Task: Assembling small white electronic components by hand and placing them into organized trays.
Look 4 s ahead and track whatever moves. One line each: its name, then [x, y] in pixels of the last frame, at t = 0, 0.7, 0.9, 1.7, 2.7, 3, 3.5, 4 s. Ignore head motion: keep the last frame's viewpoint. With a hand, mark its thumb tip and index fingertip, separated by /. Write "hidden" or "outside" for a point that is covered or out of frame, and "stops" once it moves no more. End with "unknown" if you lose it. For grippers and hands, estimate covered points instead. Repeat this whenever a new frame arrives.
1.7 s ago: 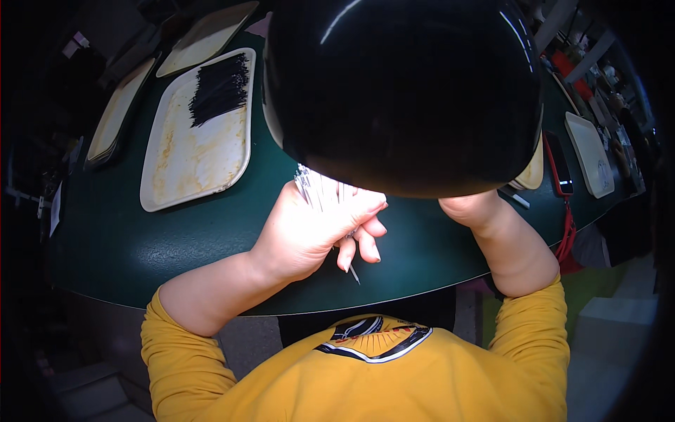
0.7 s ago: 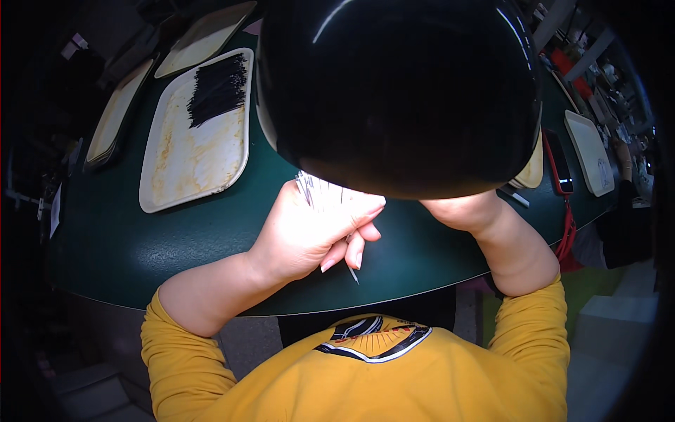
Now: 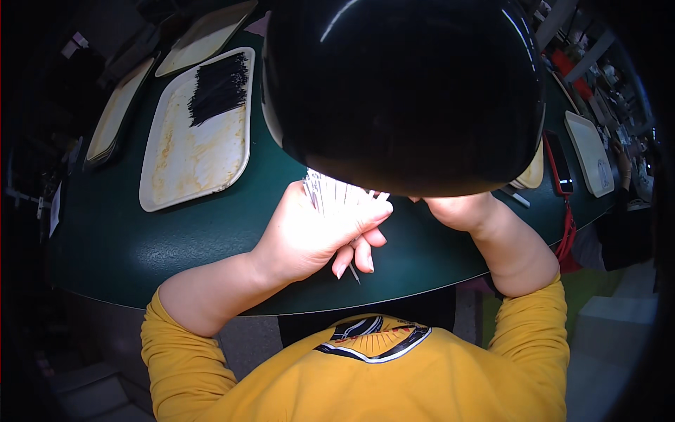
left hand: [384, 209]/[384, 217] [376, 196]/[391, 202] [373, 198]/[384, 197] [377, 200]/[385, 199] [377, 203]/[391, 208] [378, 202]/[386, 215] [378, 199]/[394, 202] [387, 204]/[402, 211]
right hand: [399, 171]/[392, 176] [397, 183]/[386, 173] [397, 181]/[385, 167] [405, 169]/[396, 185] [388, 183]/[375, 180] [402, 175]/[396, 182] [410, 164]/[395, 192] [388, 185]/[383, 195]

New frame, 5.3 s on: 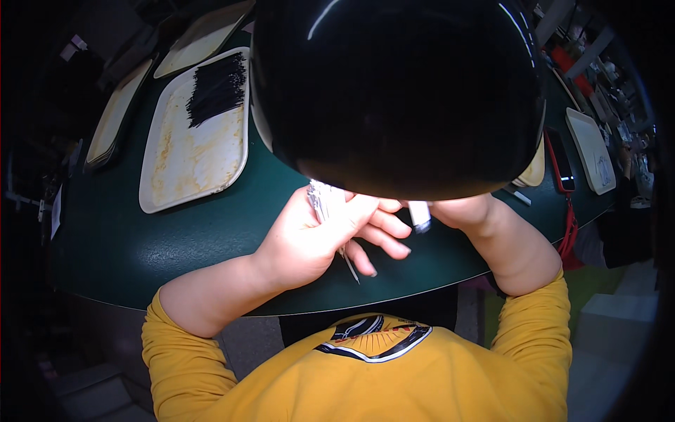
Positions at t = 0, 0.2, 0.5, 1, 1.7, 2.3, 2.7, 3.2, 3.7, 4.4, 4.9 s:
bundle of white wires: [326, 203] [333, 202] [324, 194] [322, 193] [321, 196] [321, 198] [334, 199] [321, 195] [318, 193] [316, 196] [313, 193]
small bunch of white wires: [419, 213] hidden hidden hidden hidden hidden [427, 200] hidden hidden hidden hidden
left hand: [370, 193]/[387, 210] [381, 207]/[389, 221] [374, 198]/[384, 198] [365, 194]/[378, 194] [373, 202]/[386, 202] [373, 204]/[389, 205] [376, 201]/[396, 210] [373, 191]/[382, 198] [362, 186]/[380, 194] [362, 189]/[377, 203] [357, 185]/[378, 197]
right hand: [401, 164]/[384, 184] [407, 146]/[391, 170] [379, 175]/[374, 186] [393, 175]/[384, 174] [399, 167]/[388, 178] [399, 172]/[393, 194] [425, 142]/[404, 174] [392, 170]/[387, 186] [390, 174]/[387, 182] [403, 165]/[403, 182] [402, 168]/[401, 176]

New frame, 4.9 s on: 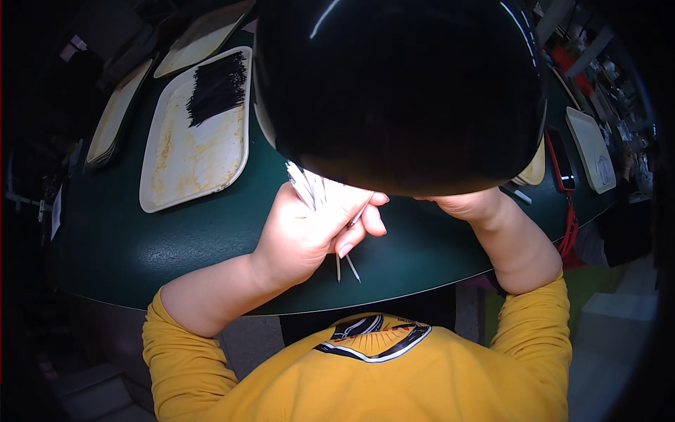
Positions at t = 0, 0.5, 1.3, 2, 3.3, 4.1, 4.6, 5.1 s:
bundle of white wires: [313, 192] [335, 197] [314, 189] [319, 195] stops
left hand: [358, 183]/[379, 195] [375, 197]/[392, 204] [355, 181]/[378, 182] [366, 196]/[380, 205] [371, 198]/[381, 198] [365, 199]/[380, 211] [361, 200]/[382, 212] [357, 189]/[384, 213]
right hand: [403, 166]/[402, 174] [388, 167]/[380, 178] [390, 167]/[382, 170] [388, 172]/[382, 174] [388, 178]/[379, 173] [391, 181]/[378, 174] [385, 180]/[380, 177] [384, 180]/[375, 177]

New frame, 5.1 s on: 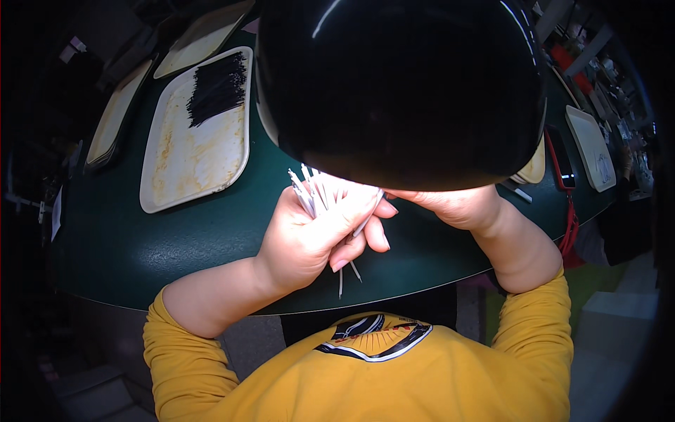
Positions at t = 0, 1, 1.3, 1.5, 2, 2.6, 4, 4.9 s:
left hand: [358, 189]/[385, 212] [368, 189]/[388, 189] [357, 185]/[381, 197] [353, 183]/[377, 200] [369, 190]/[376, 206] [355, 183]/[382, 194] [352, 175]/[381, 186] [364, 186]/[389, 197]
right hand: [385, 179]/[376, 176] [390, 171]/[384, 187] [397, 168]/[398, 180] [384, 174]/[382, 171] [396, 165]/[424, 177] [410, 154]/[408, 171] [393, 175]/[384, 158] [384, 172]/[376, 163]

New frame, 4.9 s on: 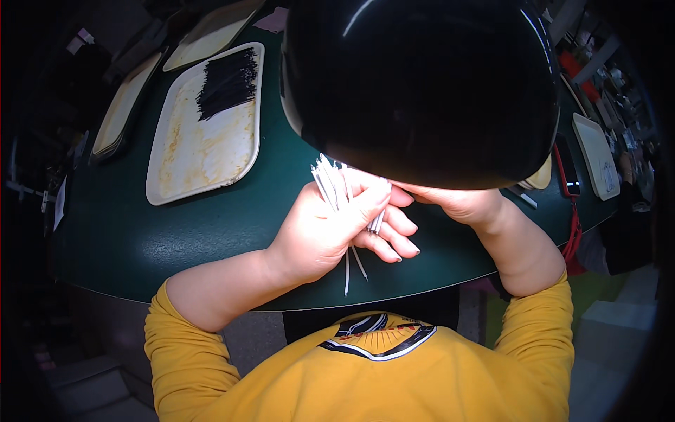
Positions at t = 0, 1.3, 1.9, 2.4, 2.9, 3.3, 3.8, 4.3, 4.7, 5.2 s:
bundle of white wires: [335, 189] [338, 191] [337, 186] [326, 239] [357, 250] [342, 249] [367, 183] [356, 177] [346, 173] [354, 189]
small bunch of white wires: [379, 214] [388, 189] [381, 198] hidden hidden hidden hidden hidden hidden hidden
left hand: [379, 186]/[402, 198] [387, 195]/[383, 204] [378, 180]/[391, 186] [341, 233]/[323, 233] [351, 250]/[338, 240] [333, 254]/[324, 233] [372, 164]/[381, 165] [362, 149]/[375, 154] [366, 158]/[380, 172] [378, 173]/[396, 197]
right hand: [400, 173]/[392, 164] [408, 156]/[416, 174] [397, 158]/[389, 178] [462, 79]/[473, 74] [457, 58]/[475, 62] unknown

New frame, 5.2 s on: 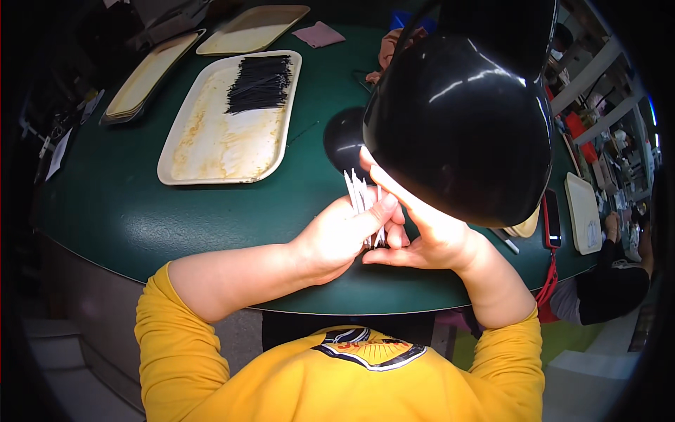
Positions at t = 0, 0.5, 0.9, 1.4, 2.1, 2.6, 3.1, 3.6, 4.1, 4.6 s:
bundle of white wires: [365, 205] [364, 199] [383, 223] [349, 206] [351, 206] [342, 196] [344, 199] [346, 203] [346, 201] [340, 194]
left hand: [390, 194]/[400, 219] [395, 209]/[399, 229] [414, 234]/[405, 256] [403, 222]/[405, 245] [400, 220]/[388, 250] [387, 205]/[403, 220] [395, 214]/[394, 244] [393, 215]/[391, 245] [395, 215]/[391, 247] [391, 210]/[395, 244]
right hand: [375, 246]/[376, 191] [434, 225]/[428, 181] [406, 220]/[396, 206] [425, 197]/[409, 187] [418, 200]/[428, 193] [423, 204]/[415, 204] [431, 200]/[428, 201] [421, 199]/[428, 197] [421, 198]/[427, 195] [432, 189]/[414, 189]

